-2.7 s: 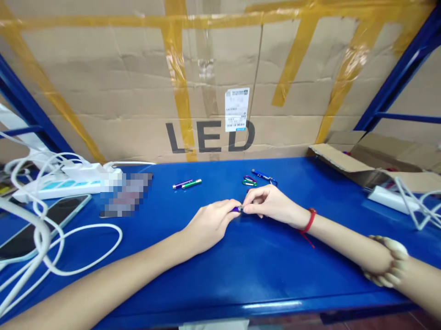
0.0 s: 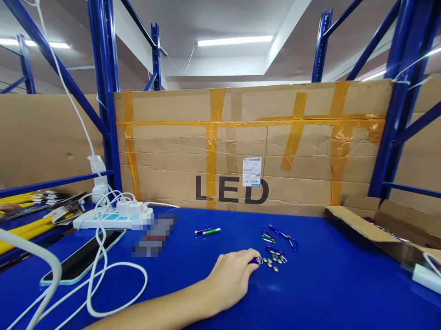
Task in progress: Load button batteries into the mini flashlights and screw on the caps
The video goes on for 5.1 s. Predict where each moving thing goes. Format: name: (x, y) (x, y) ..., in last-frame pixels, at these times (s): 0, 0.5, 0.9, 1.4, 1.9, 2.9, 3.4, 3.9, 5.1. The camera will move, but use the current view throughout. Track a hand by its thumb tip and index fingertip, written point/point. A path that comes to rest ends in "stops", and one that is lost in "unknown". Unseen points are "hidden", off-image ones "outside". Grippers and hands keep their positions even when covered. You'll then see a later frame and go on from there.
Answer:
purple mini flashlight: (253, 261) (252, 261) (252, 258) (245, 249) (253, 269) (249, 257) (253, 265) (252, 269) (250, 265)
silver flashlight end cap: (260, 260) (259, 261) (258, 257) (251, 248) (261, 270) (254, 257) (261, 264) (261, 269) (259, 265)
left hand: (255, 265)/(263, 263) (254, 265)/(262, 262) (253, 262)/(261, 259) (246, 253)/(251, 258) (254, 273)/(257, 272) (252, 259)/(256, 265) (255, 267)/(259, 276) (253, 272)/(257, 272) (252, 268)/(254, 270)

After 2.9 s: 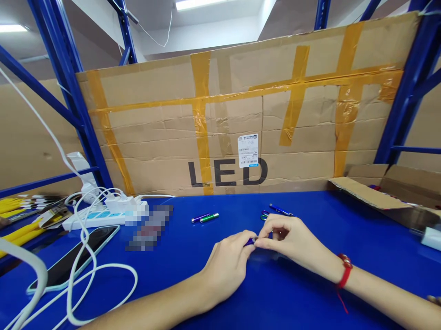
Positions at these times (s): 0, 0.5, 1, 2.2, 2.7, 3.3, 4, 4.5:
purple mini flashlight: (249, 242) (254, 249) (253, 254) (251, 250) (252, 249) (254, 257) (254, 247) (249, 241)
silver flashlight end cap: (254, 241) (262, 248) (262, 254) (260, 249) (261, 248) (263, 257) (259, 246) (256, 239)
left hand: (252, 243)/(257, 249) (255, 251)/(261, 260) (254, 256)/(258, 256) (253, 252)/(255, 254) (256, 253)/(260, 252) (260, 260)/(260, 263) (256, 249)/(265, 256) (252, 243)/(256, 249)
right hand: (253, 242)/(260, 243) (264, 247)/(265, 249) (267, 249)/(268, 256) (258, 250)/(264, 253) (259, 251)/(266, 253) (261, 256)/(276, 274) (255, 241)/(272, 267) (259, 244)/(257, 235)

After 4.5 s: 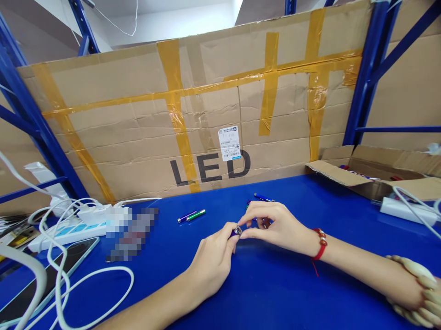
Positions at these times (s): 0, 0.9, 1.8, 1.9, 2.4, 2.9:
purple mini flashlight: (233, 234) (236, 244) (234, 243) stops
silver flashlight end cap: (238, 231) (243, 242) (241, 239) (242, 239) (241, 235) (241, 234)
left hand: (235, 236)/(240, 241) (239, 245)/(240, 246) (237, 244)/(237, 247) (237, 244)/(237, 247) (237, 242)/(237, 245) (240, 242)/(238, 245)
right hand: (241, 235)/(240, 227) (245, 241)/(248, 243) stops

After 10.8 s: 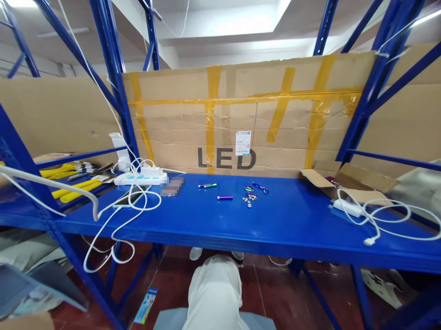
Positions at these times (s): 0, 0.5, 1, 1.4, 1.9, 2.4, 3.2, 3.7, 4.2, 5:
silver flashlight end cap: (249, 204) (249, 204) (249, 204) (249, 204) (245, 203) (242, 202) (239, 197) stops

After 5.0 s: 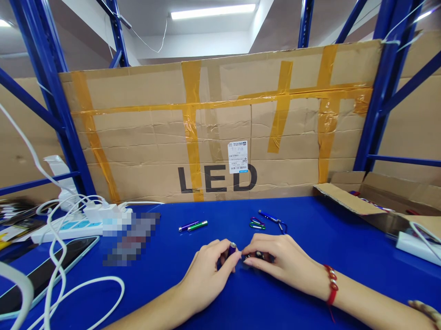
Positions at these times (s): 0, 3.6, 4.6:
left hand: (240, 250)/(237, 266) (238, 250)/(235, 255) (241, 256)/(243, 257)
right hand: (246, 260)/(242, 258) (265, 291)/(258, 281) (257, 263)/(254, 265)

